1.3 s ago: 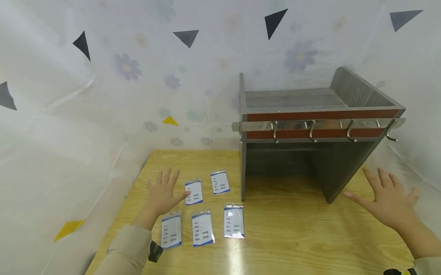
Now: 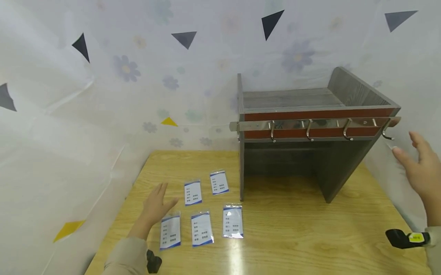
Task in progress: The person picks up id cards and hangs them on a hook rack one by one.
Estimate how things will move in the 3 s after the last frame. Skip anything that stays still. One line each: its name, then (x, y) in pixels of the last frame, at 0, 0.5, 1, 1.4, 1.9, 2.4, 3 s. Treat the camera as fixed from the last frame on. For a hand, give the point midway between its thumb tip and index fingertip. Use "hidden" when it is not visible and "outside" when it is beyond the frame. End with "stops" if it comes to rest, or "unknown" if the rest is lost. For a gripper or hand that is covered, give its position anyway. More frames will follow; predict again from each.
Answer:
left hand: (174, 190) (171, 198) (171, 205) (169, 210) (166, 214) (167, 218) (168, 218)
right hand: (407, 139) (407, 122) (403, 105) (397, 101) (388, 102) stops

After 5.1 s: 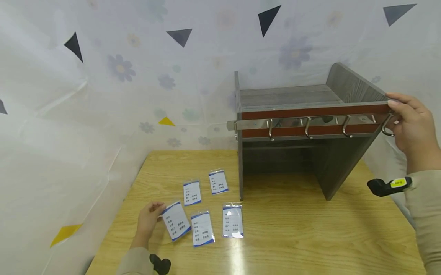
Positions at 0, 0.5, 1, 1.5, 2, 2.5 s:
white and blue ID card in clear holder: (176, 221) (179, 211) (190, 201) (202, 195) (212, 188) hidden
left hand: (165, 204) (169, 196) (179, 187) (193, 178) (203, 170) unknown

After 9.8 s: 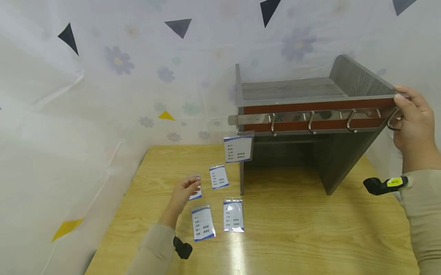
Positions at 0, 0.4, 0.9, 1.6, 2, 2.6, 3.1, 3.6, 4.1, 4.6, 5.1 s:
white and blue ID card in clear holder: (203, 223) (203, 223) (203, 223) (203, 223) (203, 223) (204, 224) (205, 224) (205, 223) (202, 217) (203, 210) (205, 206)
left hand: (201, 182) (199, 192) (197, 200) (199, 206) (198, 207) (200, 212) (200, 214) (200, 212) (198, 203) (195, 196) (197, 192)

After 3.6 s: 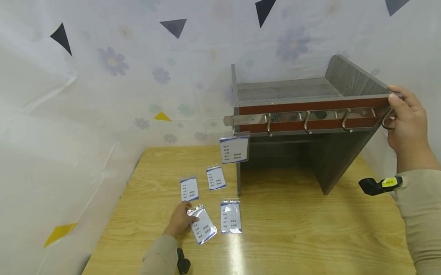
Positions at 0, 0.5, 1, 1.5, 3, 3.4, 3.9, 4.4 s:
white and blue ID card in clear holder: (202, 225) (199, 218) (200, 212) (202, 208) (237, 192) (241, 186) (250, 177) hidden
left hand: (197, 213) (194, 205) (192, 198) (194, 194) (229, 177) (235, 171) (245, 161) unknown

